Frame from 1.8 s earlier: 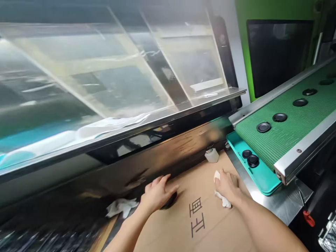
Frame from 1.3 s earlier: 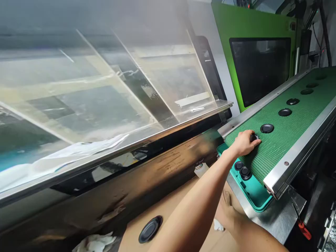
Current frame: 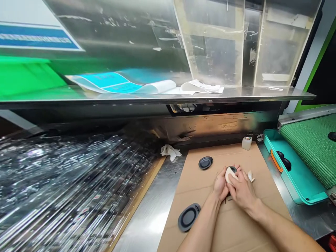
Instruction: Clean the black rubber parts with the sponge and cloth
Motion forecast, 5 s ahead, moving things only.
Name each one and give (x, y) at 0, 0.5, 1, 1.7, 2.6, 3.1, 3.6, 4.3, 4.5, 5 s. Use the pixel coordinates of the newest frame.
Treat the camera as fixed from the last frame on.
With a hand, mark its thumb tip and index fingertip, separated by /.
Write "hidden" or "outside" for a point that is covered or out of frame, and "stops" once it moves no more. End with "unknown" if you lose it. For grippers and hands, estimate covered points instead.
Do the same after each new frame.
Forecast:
cream half-round sponge: (230, 175) (238, 173) (250, 161) (257, 161) stops
small white cloth: (251, 176) (251, 176) (251, 176) (248, 182) (239, 171) (247, 164) (246, 168) (237, 168) (242, 167) (242, 167)
left hand: (228, 164)/(234, 163) (228, 163)/(235, 160) (226, 164)/(234, 160) (223, 163)/(235, 162) (233, 163)/(242, 164) (246, 173)/(245, 168) (229, 163)/(237, 162) (234, 165)/(240, 164) stops
right hand: (232, 177)/(230, 169) (236, 180)/(233, 172) (247, 165)/(249, 155) (245, 183)/(243, 182) (239, 171)/(236, 172) (248, 159)/(250, 157) (244, 167)/(241, 164) (240, 171)/(236, 171) (240, 171)/(238, 171) (242, 168)/(240, 168)

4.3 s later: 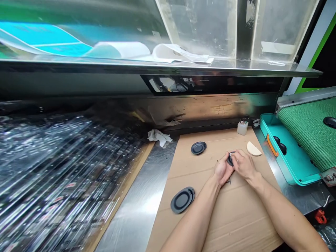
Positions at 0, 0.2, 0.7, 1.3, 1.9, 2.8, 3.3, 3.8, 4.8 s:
black oval rubber part: (231, 160) (234, 158) (233, 158) (227, 155) (228, 156) (238, 165) (227, 158) (230, 162) (233, 163)
small white cloth: (233, 155) (238, 154) (238, 153) (248, 153) (245, 152) (240, 158) (248, 151) (239, 160) (238, 160)
left hand: (229, 152)/(236, 151) (229, 152)/(235, 151) (230, 153)/(236, 150) (222, 150)/(232, 148) (223, 151)/(236, 153) (237, 155)/(241, 162) (222, 153)/(234, 155) (224, 152)/(235, 158) (230, 153)/(234, 159)
right hand: (235, 158)/(232, 158) (236, 157)/(233, 158) (238, 155)/(236, 155) (247, 145)/(247, 147) (242, 152)/(239, 152) (239, 156)/(237, 158) (246, 149)/(244, 151) (235, 157)/(231, 157) (237, 160)/(233, 161)

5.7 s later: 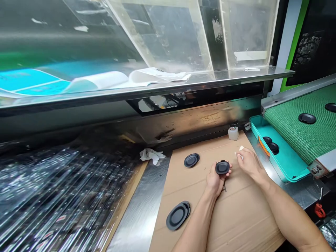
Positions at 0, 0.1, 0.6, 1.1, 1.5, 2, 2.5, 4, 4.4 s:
black oval rubber part: (222, 167) (219, 167) (221, 164) (227, 165) (229, 167) (221, 163) (215, 165) (177, 213) (177, 208)
small white cloth: (239, 155) (240, 154) (235, 159) (233, 161) (238, 157) (240, 161) (240, 184) (243, 186) (239, 187)
left hand: (217, 161)/(228, 162) (216, 162)/(225, 161) (217, 159)/(225, 159) (224, 161)/(230, 160) (224, 160)/(231, 161) (220, 159)/(219, 156) (226, 166)/(213, 155) (179, 221)/(179, 197) (181, 216)/(186, 196)
right hand: (239, 155)/(236, 156) (240, 153)/(237, 155) (233, 157)/(231, 156) (232, 159)/(230, 161) (237, 155)/(235, 156) (237, 155)/(236, 157) (231, 178)/(231, 182) (234, 181)/(236, 184) (236, 188)/(232, 185)

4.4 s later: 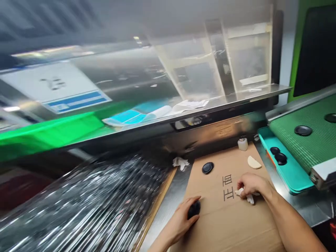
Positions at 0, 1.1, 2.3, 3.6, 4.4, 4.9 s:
black oval rubber part: (194, 209) hidden (188, 215) stops
black oval rubber part: (303, 130) (251, 150) (217, 171) (222, 175) (230, 181) (231, 183)
small white cloth: (247, 196) hidden (249, 170) (252, 163) (248, 175) (248, 175)
left hand: (196, 218)/(201, 200) (249, 151)/(249, 147) (214, 168)/(221, 164) (217, 167)/(227, 167) (229, 175)/(235, 174) (230, 175)/(236, 177)
right hand: (243, 197)/(240, 193) (231, 185)/(230, 183) (234, 174)/(235, 174) (230, 165)/(231, 164) (232, 175)/(231, 177) (233, 175)/(232, 177)

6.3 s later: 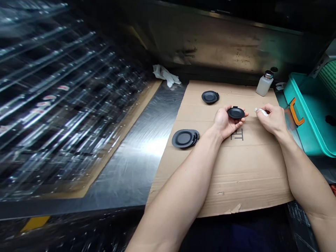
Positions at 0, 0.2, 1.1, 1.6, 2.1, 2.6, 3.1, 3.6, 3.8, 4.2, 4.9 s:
black oval rubber part: (236, 113) (235, 112) (237, 113) (243, 114) (241, 117) (240, 115) (241, 114) (241, 113) (240, 114) (241, 115) (236, 112)
cream half-round sponge: (273, 108) (273, 108) (246, 110) (248, 120) (252, 110) (254, 105) (253, 105) (262, 106) (255, 113) (253, 113) (274, 113)
small white cloth: (261, 112) (268, 138) stops
left hand: (232, 107)/(244, 108) (231, 104)/(242, 104) (234, 108)/(243, 107) (239, 107)/(246, 107) (238, 109)/(247, 109) (236, 107)/(244, 107) (236, 108)/(246, 104) (234, 107)/(244, 104) (235, 107)/(244, 105) (238, 108)/(247, 107) (230, 107)/(239, 103)
right hand: (258, 111)/(259, 115) (255, 114)/(260, 123) (244, 118)/(242, 113) (243, 125)/(240, 114) (248, 113)/(248, 107) (248, 111)/(250, 109) (244, 114)/(247, 111) (258, 108)/(258, 103) (249, 115)/(247, 110) (248, 116)/(246, 112) (272, 112)/(274, 110)

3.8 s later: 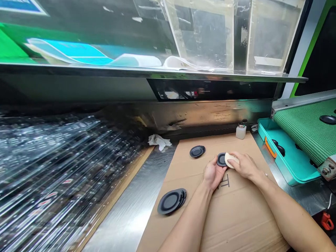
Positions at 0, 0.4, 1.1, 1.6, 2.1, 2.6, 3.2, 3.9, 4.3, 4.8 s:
black oval rubber part: (223, 160) (224, 161) (219, 159) (216, 156) (222, 157) (223, 158) (231, 161) (220, 154) (219, 159) (225, 157)
cream half-round sponge: (231, 160) (229, 161) (248, 154) (245, 153) (245, 153) (245, 153) (245, 153) (248, 154) (223, 157) (243, 151)
small white cloth: (265, 174) (265, 174) (265, 174) (248, 173) (246, 168) (245, 170) (249, 174) (254, 180) stops
left hand: (217, 155)/(225, 152) (220, 156)/(227, 153) (214, 156)/(220, 152) (208, 152)/(213, 153) (231, 160)/(216, 147) (231, 162)/(219, 147) (236, 167)/(228, 147) (220, 155)/(219, 149) (217, 156)/(224, 153) (233, 158)/(220, 147)
right hand: (230, 160)/(228, 155) (229, 161)/(227, 157) (249, 151)/(251, 148) (239, 166)/(244, 169) (239, 159)/(241, 162) (237, 161)/(238, 164) (232, 162)/(231, 166) (247, 156)/(248, 151) (222, 167)/(220, 160) (241, 154)/(242, 153)

